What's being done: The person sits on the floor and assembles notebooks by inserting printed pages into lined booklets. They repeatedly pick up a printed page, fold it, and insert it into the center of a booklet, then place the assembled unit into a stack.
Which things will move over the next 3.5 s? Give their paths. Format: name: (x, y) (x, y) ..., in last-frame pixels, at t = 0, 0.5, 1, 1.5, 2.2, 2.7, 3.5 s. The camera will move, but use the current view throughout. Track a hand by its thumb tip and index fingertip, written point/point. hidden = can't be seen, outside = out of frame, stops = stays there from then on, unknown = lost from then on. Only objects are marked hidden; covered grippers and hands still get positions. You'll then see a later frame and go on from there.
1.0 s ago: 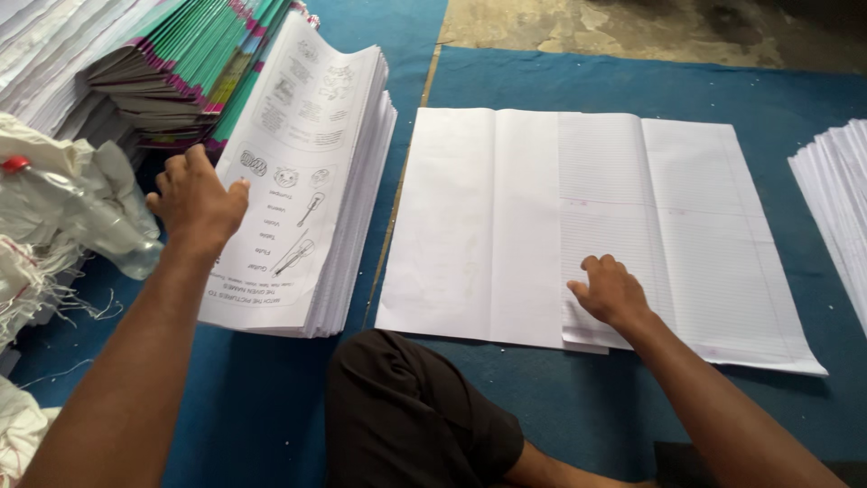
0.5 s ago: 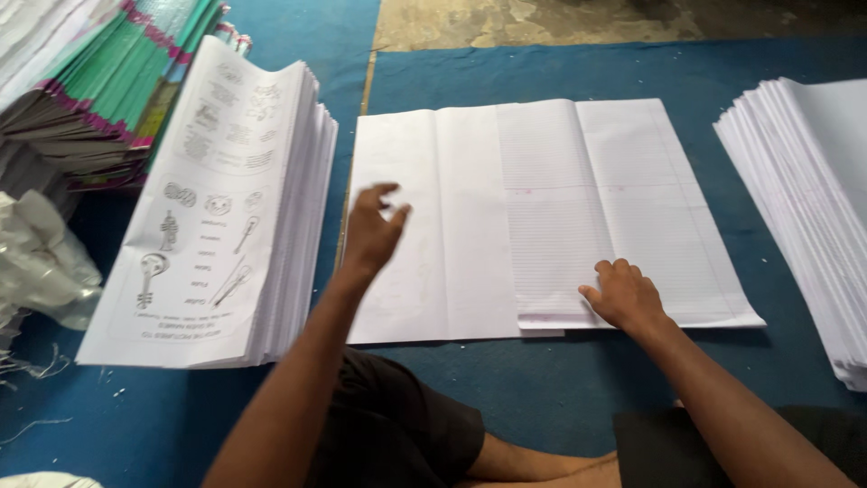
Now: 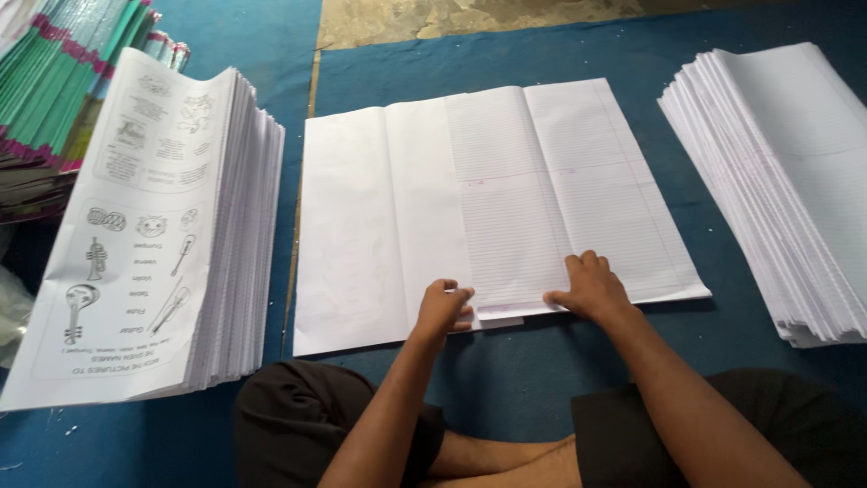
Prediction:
left hand: (473, 291)/(458, 285) (485, 313)/(482, 292) (522, 311)/(526, 295) (537, 320)/(522, 295) (525, 309)/(540, 286) (535, 310)/(540, 298) (480, 295)/(468, 275)
right hand: (546, 300)/(572, 262) (553, 321)/(564, 263) (558, 323)/(565, 263) (599, 273)/(606, 247) (759, 247)/(820, 225) (744, 255)/(804, 233) (640, 247)/(683, 206)

